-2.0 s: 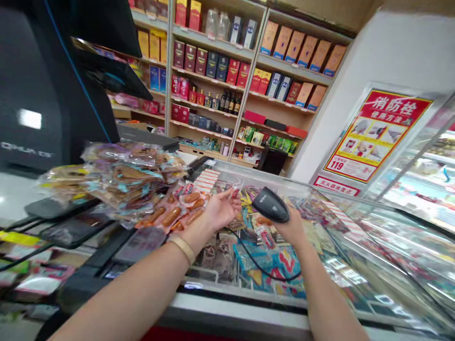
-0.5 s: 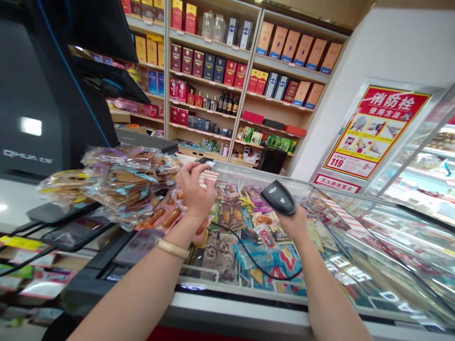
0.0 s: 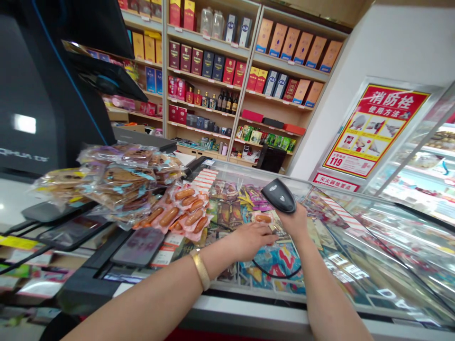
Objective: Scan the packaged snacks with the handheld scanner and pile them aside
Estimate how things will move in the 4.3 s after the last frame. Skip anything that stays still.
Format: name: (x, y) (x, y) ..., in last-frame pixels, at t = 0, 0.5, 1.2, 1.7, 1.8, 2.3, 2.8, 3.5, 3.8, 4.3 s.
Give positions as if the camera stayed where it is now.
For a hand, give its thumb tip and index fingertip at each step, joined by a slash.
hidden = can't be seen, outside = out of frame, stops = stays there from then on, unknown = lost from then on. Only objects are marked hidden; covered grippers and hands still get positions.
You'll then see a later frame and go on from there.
black handheld barcode scanner: (279, 195) (278, 197) (261, 208) (262, 207) (264, 205) (271, 201) (274, 199) (273, 201) (263, 208) (261, 209)
small wrapped sausage snack: (263, 218) (261, 218) (229, 192) (229, 193) (229, 192) (173, 189) hidden hidden hidden hidden
small wrapped sausage snack: (265, 235) (265, 235) (265, 235) (265, 235) (265, 235) (265, 235) (268, 219) (236, 199) (231, 196) (234, 196)
left hand: (260, 246)/(279, 243) (258, 221)/(258, 217) (230, 184)/(228, 196) (231, 185)/(232, 197) (229, 184)/(234, 193) (201, 184)/(208, 180) (264, 237)/(273, 224) (233, 194)/(234, 192) (227, 187)/(229, 187) (228, 186)/(229, 186)
right hand: (275, 206)/(279, 209) (275, 207)/(278, 209) (261, 219)/(260, 209) (260, 219)/(262, 211) (260, 218)/(264, 212) (271, 211)/(270, 206) (275, 210)/(275, 208) (273, 212)/(271, 204) (266, 217)/(263, 212) (267, 219)/(261, 212)

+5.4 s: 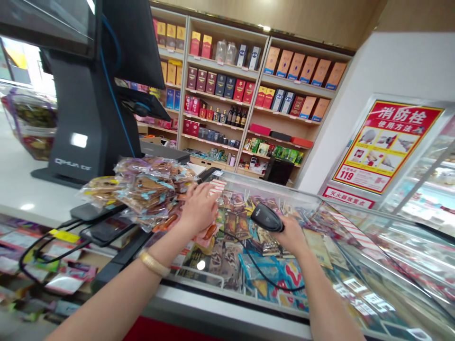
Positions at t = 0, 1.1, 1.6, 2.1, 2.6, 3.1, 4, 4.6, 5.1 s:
black handheld barcode scanner: (267, 218) (264, 221) (265, 221) (262, 223) (259, 222) (257, 224) (271, 215) stops
small wrapped sausage snack: hidden hidden hidden (203, 194) (228, 192) (229, 198) (247, 217) (252, 222) (252, 222)
left hand: (214, 205)/(219, 197) (220, 226)/(220, 220) (204, 203)/(210, 194) (199, 198)/(204, 194) (220, 206)/(228, 202) (221, 210)/(230, 206) (236, 242)/(254, 229) (210, 214)/(209, 215) (218, 192)/(217, 197)
right hand: (273, 229)/(268, 225) (270, 230)/(264, 224) (271, 231)/(263, 224) (269, 233)/(262, 226) (264, 231)/(261, 223) (266, 232)/(259, 225) (276, 225)/(272, 219) (272, 225)/(272, 221) (271, 224)/(271, 223)

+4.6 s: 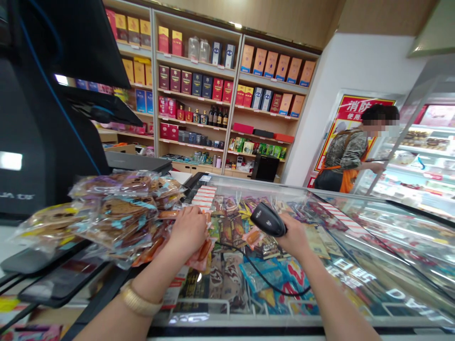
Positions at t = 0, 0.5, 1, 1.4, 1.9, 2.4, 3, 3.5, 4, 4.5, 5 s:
black handheld barcode scanner: (268, 219) (267, 220) (260, 228) (258, 230) (265, 223) (269, 219) (267, 221) (266, 222) (265, 224) (255, 234) (251, 234)
small wrapped sausage snack: hidden (211, 208) (224, 212) (225, 218) (228, 225) (245, 235) stops
small wrapped sausage snack: hidden hidden hidden hidden hidden hidden hidden (205, 219) (213, 215) (218, 216) (222, 218)
left hand: (204, 228)/(203, 229) (211, 203)/(209, 208) (223, 219)/(221, 212) (223, 222)/(223, 215) (231, 235)/(233, 228) (214, 233)/(210, 231) (211, 242)/(205, 238) (203, 242)/(210, 233) (210, 216)/(213, 203) (222, 222)/(226, 208) (224, 224)/(229, 211)
right hand: (271, 229)/(270, 225) (270, 229)/(270, 227) (263, 236)/(262, 229) (262, 237)/(260, 231) (270, 230)/(267, 225) (275, 228)/(272, 223) (271, 229)/(268, 223) (271, 230)/(267, 224) (270, 231)/(266, 225) (256, 243)/(257, 238) (253, 246)/(255, 240)

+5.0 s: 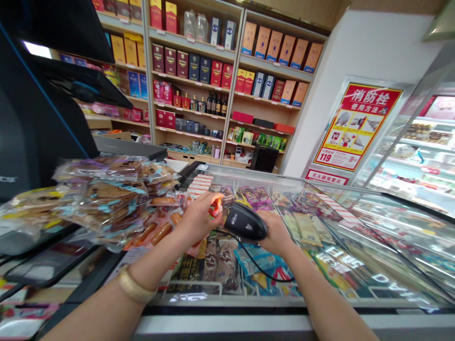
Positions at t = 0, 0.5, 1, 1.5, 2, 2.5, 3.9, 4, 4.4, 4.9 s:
black handheld barcode scanner: (245, 222) (267, 205) (266, 206) (264, 207) (261, 212) (253, 220) (265, 209) (263, 207) (247, 192) (246, 201)
small wrapped sausage snack: (216, 206) (229, 220) hidden hidden hidden hidden hidden hidden hidden hidden
orange snack packet: hidden hidden hidden (213, 216) (222, 213) (212, 207) (238, 227) stops
small wrapped sausage snack: hidden hidden hidden hidden hidden hidden hidden hidden (183, 196) (207, 189)
left hand: (218, 212)/(224, 198) (227, 227)/(236, 217) (204, 246)/(207, 231) (212, 226)/(216, 219) (223, 204)/(224, 203) (221, 199)/(215, 201) (189, 207)/(193, 195) (180, 212)/(189, 195) (173, 205)/(183, 195) (212, 194)/(212, 187)
right hand: (246, 233)/(249, 228) (267, 215)/(267, 212) (267, 216)/(268, 214) (266, 217)/(264, 214) (262, 220)/(261, 216) (260, 228)/(254, 222) (268, 217)/(265, 213) (267, 216)/(263, 211) (251, 204)/(250, 199) (253, 212)/(249, 207)

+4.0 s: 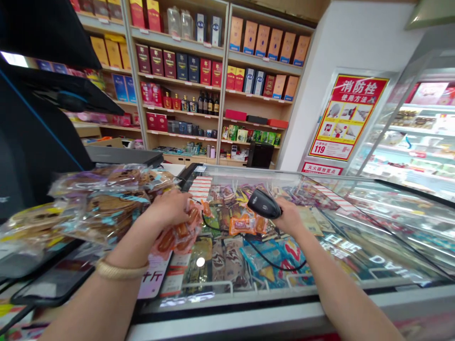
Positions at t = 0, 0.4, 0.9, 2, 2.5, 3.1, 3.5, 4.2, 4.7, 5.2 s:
black handheld barcode scanner: (264, 204) (248, 191) (248, 200) (242, 203) (249, 199) (264, 198) (260, 199) (254, 201) (249, 203) (261, 197)
small wrapped sausage snack: hidden (185, 200) (208, 191) (212, 193) (217, 198) (228, 195) (228, 195) (228, 195) hidden hidden
small wrapped sausage snack: hidden hidden hidden hidden hidden hidden (206, 206) (211, 195) (218, 198) (231, 213)
left hand: (184, 216)/(190, 199) (176, 210)/(184, 199) (215, 196)/(214, 189) (217, 192)/(208, 191) (221, 197)/(213, 196) (206, 215)/(210, 208) (206, 215)/(206, 218) (207, 191)/(204, 192) (213, 192)/(207, 194) (224, 209)/(223, 211)
right hand: (270, 213)/(266, 208) (253, 202)/(251, 198) (255, 209)/(251, 206) (249, 214)/(244, 206) (255, 208)/(250, 201) (270, 208)/(268, 204) (264, 209)/(263, 205) (260, 212)/(256, 207) (256, 214)/(250, 206) (265, 208)/(262, 202)

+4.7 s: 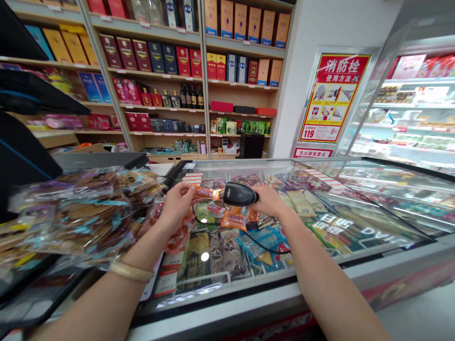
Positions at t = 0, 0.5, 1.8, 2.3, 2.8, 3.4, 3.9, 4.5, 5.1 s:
black handheld barcode scanner: (240, 194) (251, 186) (244, 190) (240, 193) (253, 185) (253, 186) (249, 187) (247, 188) (240, 194)
small wrapped sausage snack: (207, 192) (223, 206) (225, 207) (225, 207) hidden hidden hidden hidden hidden
small wrapped sausage snack: hidden hidden (194, 185) (199, 187) (221, 202) (223, 201) (223, 201) (223, 201) hidden
small wrapped sausage snack: hidden hidden hidden hidden hidden hidden (178, 194) (189, 188) (201, 191)
left hand: (200, 187)/(195, 190) (213, 203)/(214, 205) (201, 188)/(194, 190) (208, 190)/(202, 187) (220, 204)/(219, 204) (188, 203)/(186, 197) (180, 201)/(180, 185) (195, 193)/(190, 188) (209, 195)/(203, 186)
right hand: (248, 203)/(241, 197) (256, 197)/(253, 192) (251, 201)/(248, 198) (247, 204)/(243, 201) (257, 197)/(253, 191) (257, 197)/(255, 192) (257, 198)/(253, 194) (254, 198)/(251, 195) (246, 204)/(243, 199)

